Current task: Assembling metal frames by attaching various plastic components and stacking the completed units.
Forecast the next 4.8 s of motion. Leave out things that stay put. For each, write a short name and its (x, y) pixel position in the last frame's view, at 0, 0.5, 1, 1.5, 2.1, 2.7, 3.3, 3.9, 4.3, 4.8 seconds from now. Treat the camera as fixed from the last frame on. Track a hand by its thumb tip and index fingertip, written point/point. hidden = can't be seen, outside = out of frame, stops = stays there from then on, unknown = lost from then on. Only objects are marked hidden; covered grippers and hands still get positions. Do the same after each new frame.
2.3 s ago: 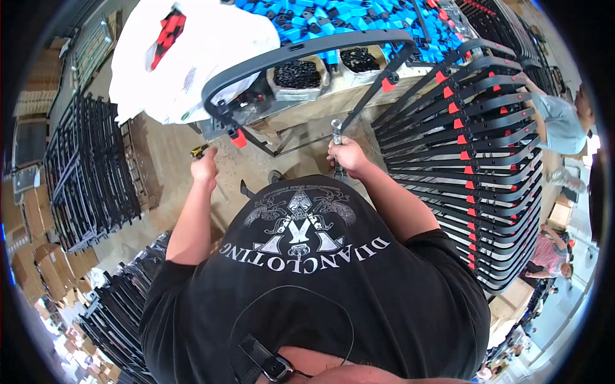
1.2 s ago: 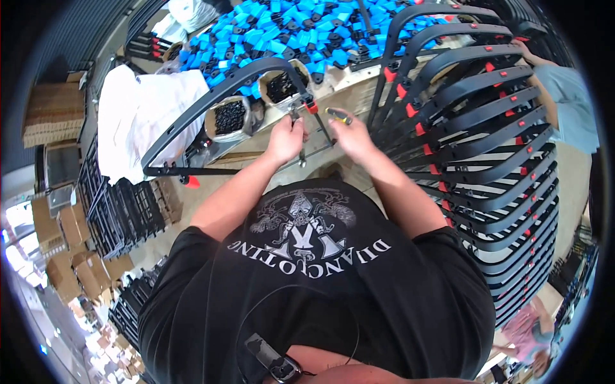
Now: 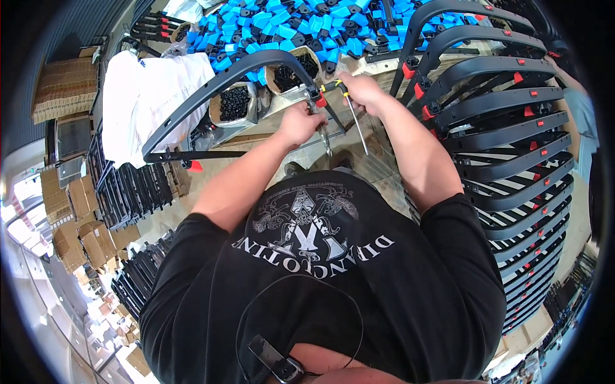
silver ratchet wrench: (321, 130) (321, 123) (328, 122) (324, 129) (307, 98) (329, 134) (328, 128) (249, 118) (223, 113) (228, 111)
yellow and black T-handle hex key: (347, 99) (353, 99) (356, 96) (356, 92) (357, 93) (355, 92) (353, 89) (342, 83) (389, 127) (247, 101)
left hand: (325, 110)/(325, 108) (323, 117)/(316, 117) (330, 108)/(330, 117) (332, 114)/(334, 118) (329, 107)/(329, 113) (333, 118)/(327, 124) (332, 115)/(317, 111) (259, 123)/(260, 121) (232, 116)/(226, 110) (226, 178)/(228, 173)
right hand: (339, 76)/(341, 93) (340, 73)/(343, 91) (342, 76)/(344, 93) (333, 79)/(346, 88) (333, 80)/(346, 87) (334, 81)/(343, 86) (343, 114)/(351, 117) (332, 89)/(339, 76) (357, 101)/(374, 94) (235, 104)/(242, 100)

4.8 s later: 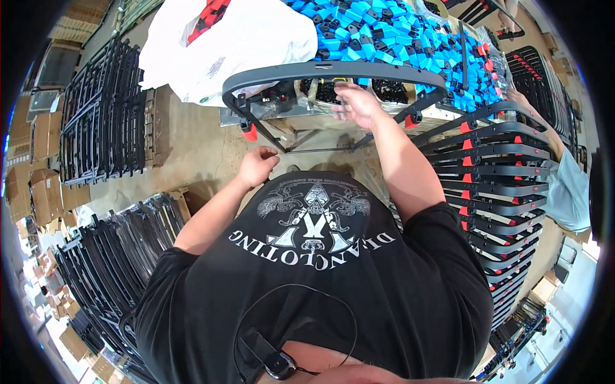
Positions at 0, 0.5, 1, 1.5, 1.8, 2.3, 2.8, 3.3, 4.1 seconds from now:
black U-shaped metal frame with red levers: (332, 69) (331, 73) (334, 77) (341, 78) (345, 75) (332, 87) (330, 90) (333, 92) (326, 75)
left hand: (278, 160)/(276, 156) (257, 127)/(246, 127) (255, 131)/(252, 139) (256, 128)/(249, 134) (245, 122)/(245, 134) (258, 134)/(249, 134) (260, 128)/(254, 119) (259, 131)/(252, 121) (262, 129)/(251, 127)
right hand: (336, 89)/(334, 88) (406, 123)/(420, 129) (400, 123)/(408, 121) (417, 120)/(410, 123) (417, 115)/(413, 128) (407, 126)/(413, 134) (406, 134)/(414, 142) (393, 123)/(400, 117) (427, 52)/(435, 49)

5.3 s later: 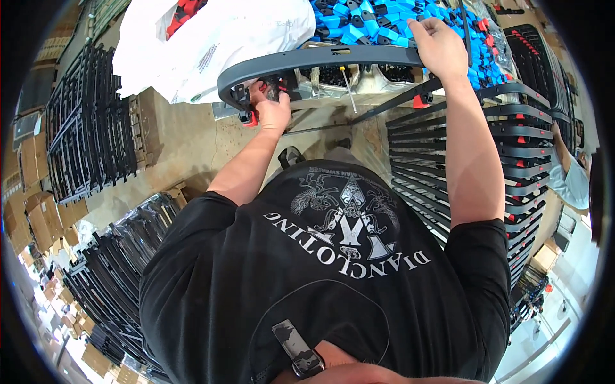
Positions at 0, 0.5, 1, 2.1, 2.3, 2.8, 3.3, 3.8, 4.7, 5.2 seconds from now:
black U-shaped metal frame with red levers: (336, 55) (338, 51) (339, 49) (355, 51) (356, 52) (346, 50) (366, 50) (361, 51) (363, 94) (374, 169)
small red plastic switch insert: hidden (266, 90) (325, 104) (331, 43) (334, 44) (334, 43) (334, 43) (334, 43) (334, 43) (338, 175)
left hand: (283, 94)/(262, 83) (281, 91)/(265, 82) (336, 108)/(323, 94) (332, 55)/(327, 42) (337, 55)/(334, 39) (353, 20)/(349, 2) (404, 78)/(363, 55) (401, 67)/(365, 51) (328, 97)/(329, 87) (243, 177)/(246, 181)
right hand: (411, 24)/(422, 30) (409, 24)/(417, 29) (403, 24)/(409, 28) (407, 27)/(416, 33) (406, 26)/(413, 32) (408, 25)/(415, 31) (407, 26)/(415, 32) (404, 25)/(414, 30) (421, 70)/(425, 64) (462, 144)/(453, 145)

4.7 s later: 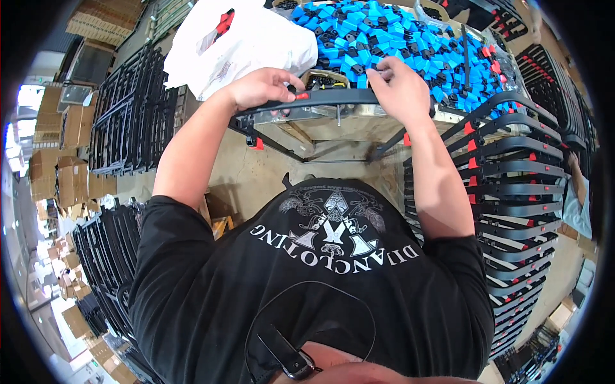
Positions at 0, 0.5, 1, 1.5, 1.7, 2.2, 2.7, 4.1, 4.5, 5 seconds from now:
black U-shaped metal frame with red levers: (325, 97) (337, 163) (287, 209) (340, 346) outside outside outside (485, 360) (465, 365) (465, 365)
small red plastic switch insert: (301, 96) (301, 161) (250, 182) (330, 326) (364, 380) outside outside (481, 374) (477, 377) hidden
left hand: (296, 98)/(303, 94) (233, 155)/(235, 160) (208, 139)/(210, 145) (307, 251)/(294, 249) (374, 337)/(361, 332) outside (443, 374)/(439, 372) (456, 367)/(450, 367) (431, 380)/(437, 375) (367, 334)/(366, 330)
right hand: (373, 74)/(384, 71) (436, 148)/(428, 151) (368, 247)/(362, 254) (376, 366)/(366, 360) outside outside outside (517, 333)/(517, 324) (452, 347)/(448, 347) (406, 334)/(406, 331)

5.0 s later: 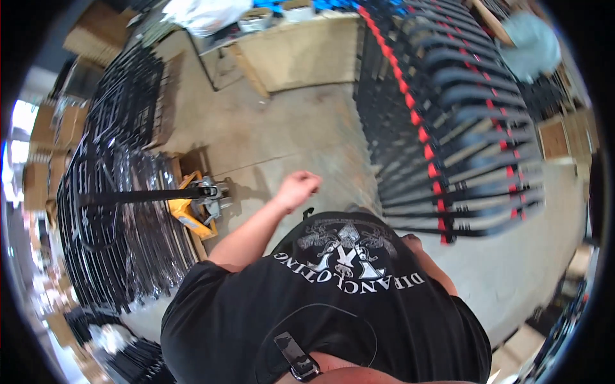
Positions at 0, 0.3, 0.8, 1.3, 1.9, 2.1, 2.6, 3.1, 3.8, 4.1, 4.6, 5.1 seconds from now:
yellow pallet jack with black handle: (183, 197) (183, 197) (183, 197) (163, 209) (155, 205) (153, 200) (147, 188) stops
bare black U-shaped metal frame: hidden hidden (67, 250) (67, 250) (67, 250) (67, 250) (67, 250) (67, 250) (71, 241) (60, 231) (56, 239) (39, 199)
left hand: (316, 181)/(316, 183) (282, 165)/(280, 169) (200, 183)/(202, 188) (71, 190)/(74, 202) (75, 195)/(75, 203) (73, 202)/(77, 209) (69, 229)/(77, 224) (60, 191)/(61, 197) (76, 159)/(79, 162) (78, 159)/(80, 162) (76, 162)/(78, 164) (64, 168)/(68, 177)
right hand: (398, 244)/(398, 242) (368, 189)/(372, 190) (337, 74)/(339, 75) (254, 73)/(258, 74) (174, 96)/(178, 96) (161, 94)/(163, 94) (131, 111)/(133, 112) (80, 144)/(84, 141) (62, 200)/(65, 202) (51, 194)/(54, 194) (43, 206)/(44, 203) (29, 170)/(30, 168)

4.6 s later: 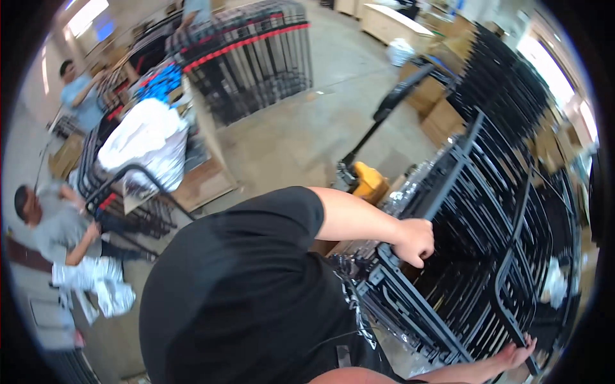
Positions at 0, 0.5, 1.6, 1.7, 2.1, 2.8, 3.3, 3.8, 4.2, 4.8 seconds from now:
bare black U-shaped metal frame: (538, 283) (546, 311) (471, 127) (422, 90) (374, 69) (286, 69) (251, 64) (260, 47) (249, 66) (207, 83)
left hand: (420, 267)/(419, 258) (454, 257)/(455, 248) (336, 82)/(341, 80) (304, 89)/(306, 92) (290, 120)/(291, 123) (238, 132)/(240, 138) (219, 52)/(206, 48) (224, 45)/(220, 44) (228, 44)/(225, 42) (215, 103)/(216, 102)
right hand: (534, 342)/(529, 346) (567, 309)/(563, 321) unknown

